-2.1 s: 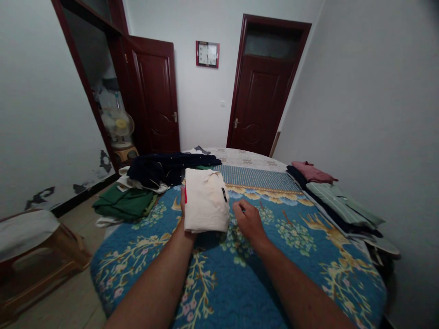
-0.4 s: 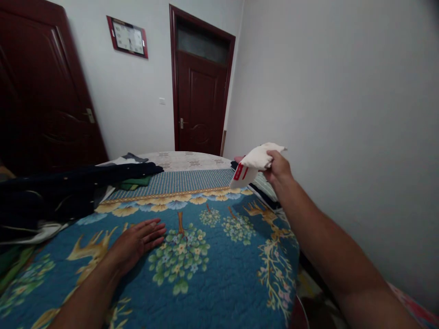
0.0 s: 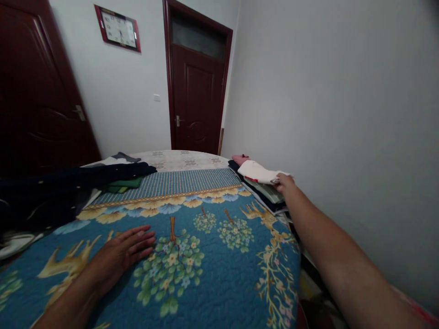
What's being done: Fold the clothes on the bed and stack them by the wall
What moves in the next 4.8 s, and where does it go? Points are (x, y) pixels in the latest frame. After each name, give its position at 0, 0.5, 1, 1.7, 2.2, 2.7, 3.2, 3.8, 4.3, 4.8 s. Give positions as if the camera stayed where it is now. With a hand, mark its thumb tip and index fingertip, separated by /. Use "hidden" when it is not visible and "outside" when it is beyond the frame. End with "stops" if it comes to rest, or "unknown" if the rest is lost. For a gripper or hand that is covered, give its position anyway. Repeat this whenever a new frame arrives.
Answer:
folded cream shirt: (263, 167) (267, 176) (267, 187) (257, 192) (237, 215) stops
navy dotted garment: (55, 192) (55, 192) (55, 192) (55, 192) (55, 192) (55, 192) (55, 192) (134, 216) (153, 218) (154, 221)
left hand: (150, 236)/(150, 227) (151, 237)/(151, 228) (126, 231)/(123, 227) (121, 231)/(121, 227) (118, 230)/(116, 229) (32, 240)/outside outside (150, 279)/(151, 279) (146, 244)/(147, 239) (114, 228)/(112, 231)

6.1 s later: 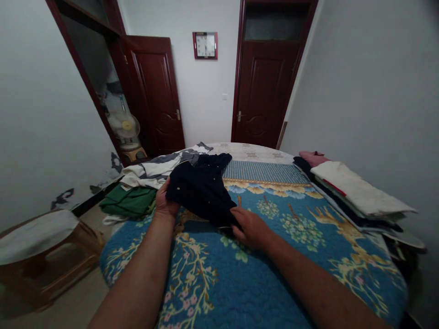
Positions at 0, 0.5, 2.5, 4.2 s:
navy dotted garment: (204, 188) (213, 188) (251, 188) (226, 186)
left hand: (171, 178)/(179, 170) (178, 177)/(180, 171) (215, 192)/(211, 193) (181, 184)/(179, 181)
right hand: (233, 229)/(227, 216) (253, 198)/(250, 200) unknown

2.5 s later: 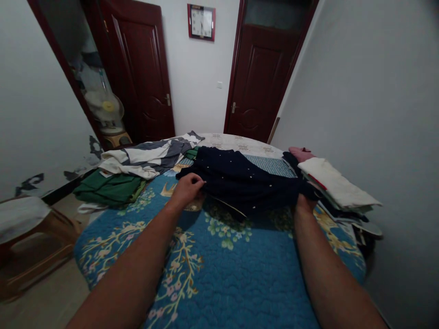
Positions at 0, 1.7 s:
navy dotted garment: (240, 180) (216, 177)
left hand: (204, 183)/(200, 183) (167, 172)/(166, 169)

